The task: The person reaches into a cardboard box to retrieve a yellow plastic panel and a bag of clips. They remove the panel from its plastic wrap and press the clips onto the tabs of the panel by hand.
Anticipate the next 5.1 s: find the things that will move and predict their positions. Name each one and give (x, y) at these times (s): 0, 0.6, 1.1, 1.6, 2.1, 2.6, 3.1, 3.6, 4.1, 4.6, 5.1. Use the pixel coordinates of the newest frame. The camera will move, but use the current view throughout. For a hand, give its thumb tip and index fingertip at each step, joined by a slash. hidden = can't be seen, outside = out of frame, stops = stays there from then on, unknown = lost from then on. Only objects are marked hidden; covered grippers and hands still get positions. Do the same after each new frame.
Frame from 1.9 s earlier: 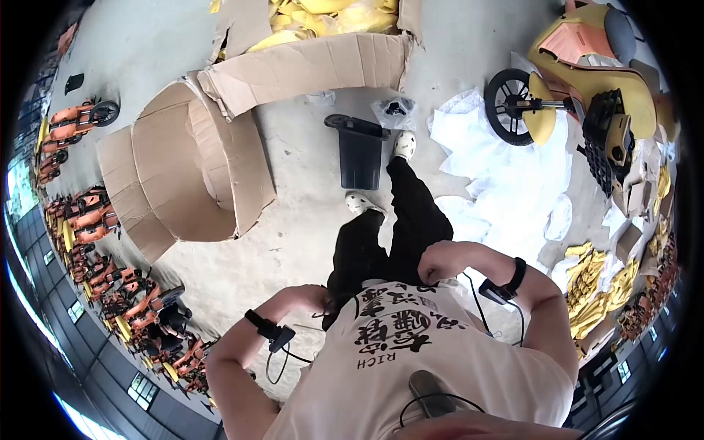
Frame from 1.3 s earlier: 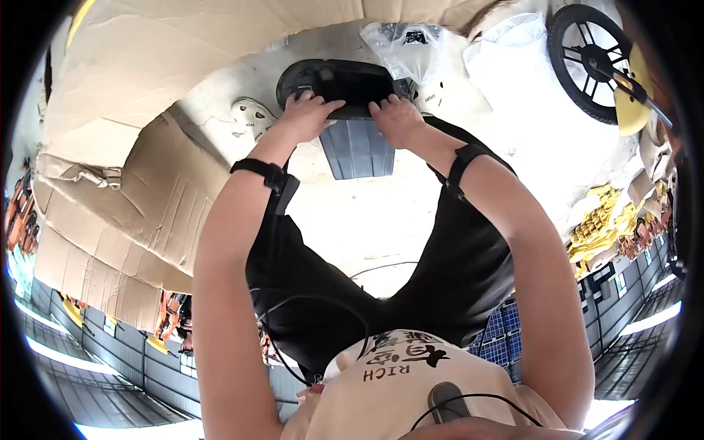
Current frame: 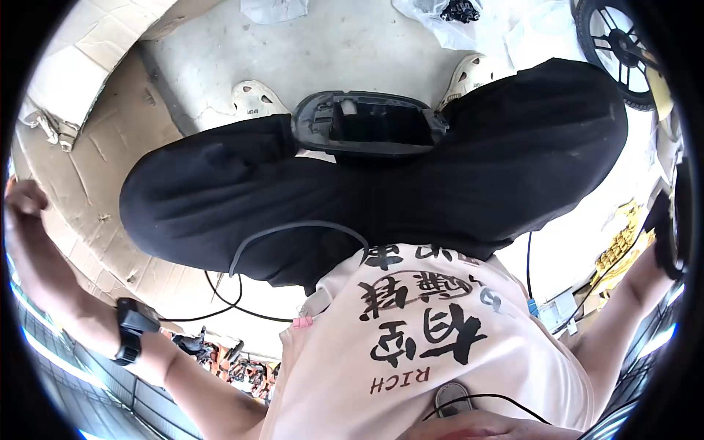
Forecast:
yellow plastic panel: hidden hidden hidden hidden hidden hidden hidden hidden (76, 155) (139, 126) (146, 138)
left hand: (30, 187)/(52, 176) (205, 240)/(213, 232) (191, 242)/(200, 239) (144, 150)/(151, 149) unknown

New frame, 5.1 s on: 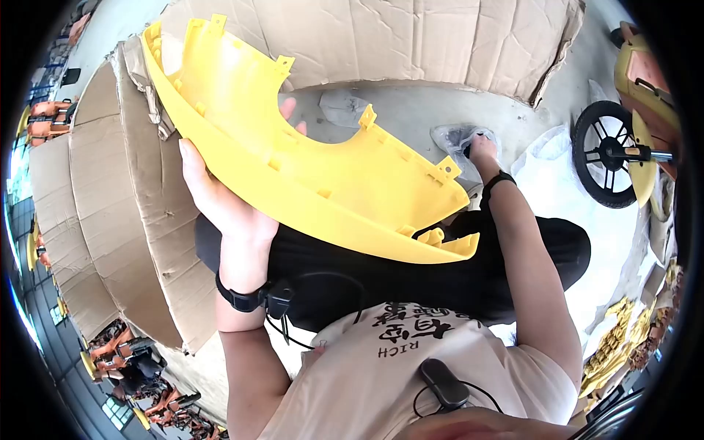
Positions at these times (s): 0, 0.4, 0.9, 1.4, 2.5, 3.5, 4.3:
yellow plastic panel: (299, 181) (309, 182) (300, 187) (301, 184) (308, 168) (295, 160) (255, 153)
small black metal clip: hidden hidden (488, 158) (469, 158) (453, 173) (431, 178) (439, 171)
left hand: (178, 139)/(230, 84) (188, 134)/(239, 85) (191, 140)/(239, 90) (207, 125)/(249, 85) (235, 124)/(264, 81) (232, 108)/(259, 69) (295, 201)/(290, 179)
right hand: (475, 142)/(475, 139) (482, 157)/(478, 150) (499, 163)/(483, 148) (477, 159)/(464, 148) (464, 171)/(455, 168) (441, 174)/(435, 172) (457, 161)/(421, 161)

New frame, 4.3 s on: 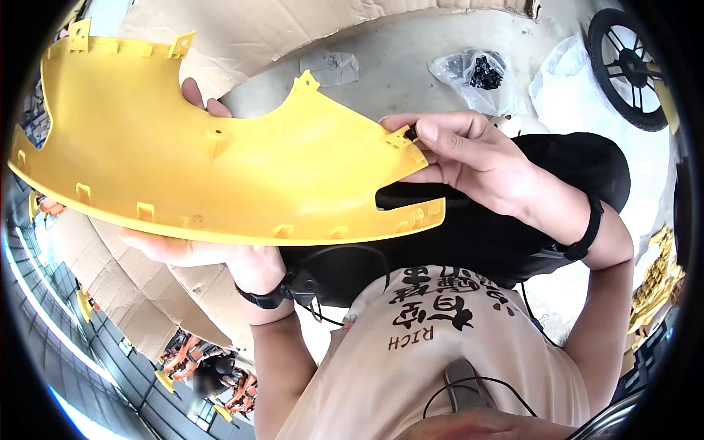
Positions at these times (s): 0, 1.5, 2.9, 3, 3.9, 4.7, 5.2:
yellow plastic panel: (215, 170) (234, 158) (255, 131) (252, 131) (261, 125) (251, 134) (249, 149)
small black metal clip: (410, 134) (407, 272) (410, 194) (397, 194) (375, 204) (359, 205) (341, 218)
small black metal clip: hidden hidden (480, 27) (474, 49) (393, 111) (388, 116) (393, 119)
left hand: (260, 210)/(253, 186) (183, 167)/(218, 110) (204, 134)/(232, 104) (206, 139)/(235, 106) (257, 143)/(250, 108) (269, 152)/(245, 110) (265, 178)/(246, 119)
right hand: (430, 117)/(387, 125) (480, 74)/(481, 72) (502, 20)/(477, 17) (498, 42)/(471, 36) (412, 117)/(399, 102) (403, 121)/(392, 108) (398, 121)/(382, 100)

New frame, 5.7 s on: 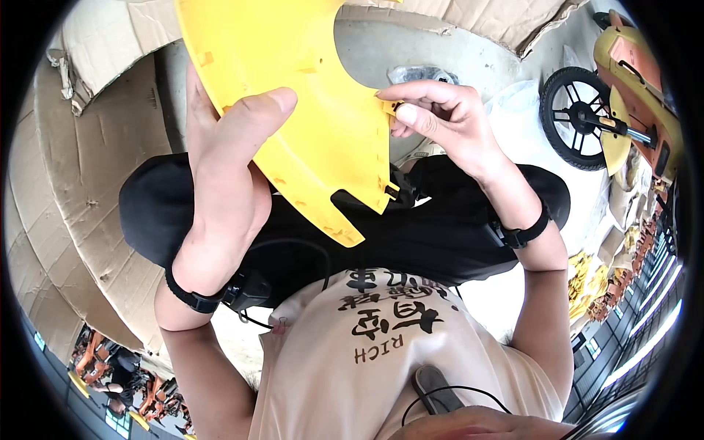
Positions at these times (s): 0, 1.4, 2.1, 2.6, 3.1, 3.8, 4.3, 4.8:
yellow plastic panel: (275, 71) (306, 157) (318, 162) (318, 166) (319, 167) (313, 152) (263, 75) (282, 64)
small black metal clip: (392, 191) (387, 276) (382, 285) (382, 286) (382, 285) (391, 272) (423, 211) (431, 201)
small black metal clip: (398, 108) (423, 157) (424, 160) (423, 164) (416, 172) (427, 159) (433, 113) (430, 102)
left hand: (277, 90)/(273, 51) (268, 44)/(311, 53) (287, 59)/(318, 65) (289, 63)/(320, 66) (288, 66)/(318, 70) (275, 58)/(315, 68) (179, 108)/(237, 54) (221, 106)/(260, 52)
right hand: (403, 114)/(382, 95) (434, 163)/(423, 150) (437, 159)/(421, 148) (433, 153)/(417, 137) (428, 167)/(416, 155) (436, 159)/(427, 154) (467, 103)/(405, 61) (440, 104)/(416, 76)

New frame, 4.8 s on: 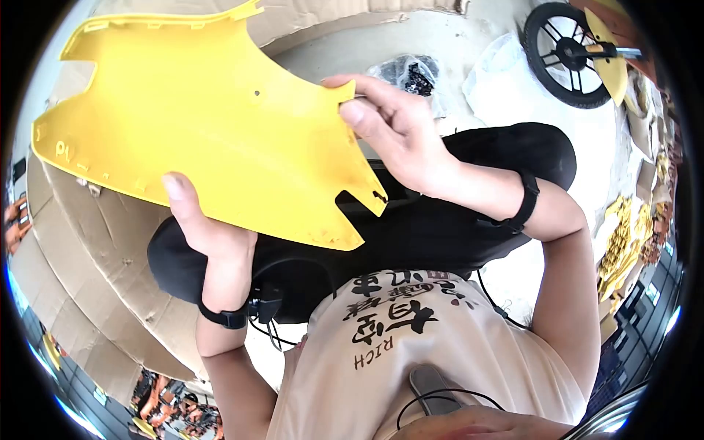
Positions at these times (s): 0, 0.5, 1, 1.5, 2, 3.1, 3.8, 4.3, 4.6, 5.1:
yellow plastic panel: (209, 132) (204, 121) (201, 108) (205, 125) (218, 143) (252, 139) (261, 141) (264, 141) (208, 133) (205, 128)
small black metal clip: (380, 197) (369, 200) (328, 207) (318, 233) (315, 252) (336, 240) (363, 250) (372, 256) (362, 212) (337, 228)
small black metal clip: (344, 107) (333, 107) (311, 106) (298, 132) (306, 163) (329, 164) (361, 161) (376, 169) (328, 111) (314, 120)
small black metal clip: hidden hidden hidden hidden (349, 49) (334, 55) (333, 44) (336, 55) (302, 37) (245, 14)
left hand: (174, 181)/(194, 127) (181, 159)/(201, 115) (186, 133)/(212, 97) (188, 143)/(210, 108) (205, 159)/(220, 121) (260, 168)/(233, 110) (254, 176)/(249, 118) (252, 177)/(264, 131) (175, 165)/(196, 137) (186, 145)/(212, 106)
right hand: (347, 107)/(328, 87) (421, 87)/(420, 86) (409, 78)/(409, 76) (382, 41)/(371, 41) (352, 51)/(330, 35) (339, 63)/(335, 44) (333, 48)/(327, 4) (351, 38)/(316, 26) (422, 89)/(426, 87) (411, 75)/(411, 74)

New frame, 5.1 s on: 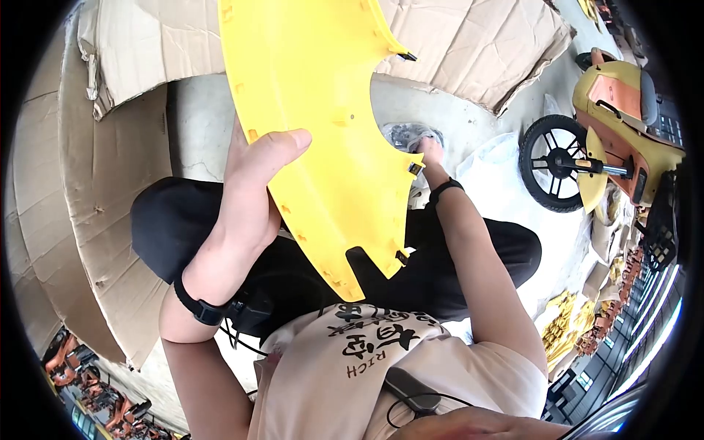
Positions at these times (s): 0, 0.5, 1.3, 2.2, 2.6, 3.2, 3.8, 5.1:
yellow plastic panel: (308, 121) (321, 122) (320, 125) (327, 125) (341, 140) (334, 148) (357, 171) hidden
small black metal clip: (401, 257) (394, 263) (365, 245) (376, 234) (394, 267) (376, 273) (405, 309) (44, 267)
small black metal clip: (415, 168) (406, 180) (377, 179) (379, 173) (406, 196) (391, 204) (427, 230) hidden
small black metal clip: (408, 56) (408, 78) (394, 98) (388, 93) (416, 112) (408, 122) (444, 130) hidden
small black metal clip: hidden hidden (444, 49) (424, 43) (432, 45) (426, 56) (433, 38) hidden
left hand: (293, 127)/(314, 104) (314, 142)/(298, 93) (340, 165)/(279, 81) (329, 172)/(286, 81) (349, 173)/(313, 87) (348, 181)/(320, 89) (371, 183)/(333, 100) unknown
right hand: (422, 144)/(421, 143) (426, 117)/(418, 118) (452, 55)/(445, 40) (430, 53)/(431, 39) (453, 46)/(434, 28) (446, 50)/(428, 8) (457, 35)/(430, 5) (379, 61)/(361, 58)

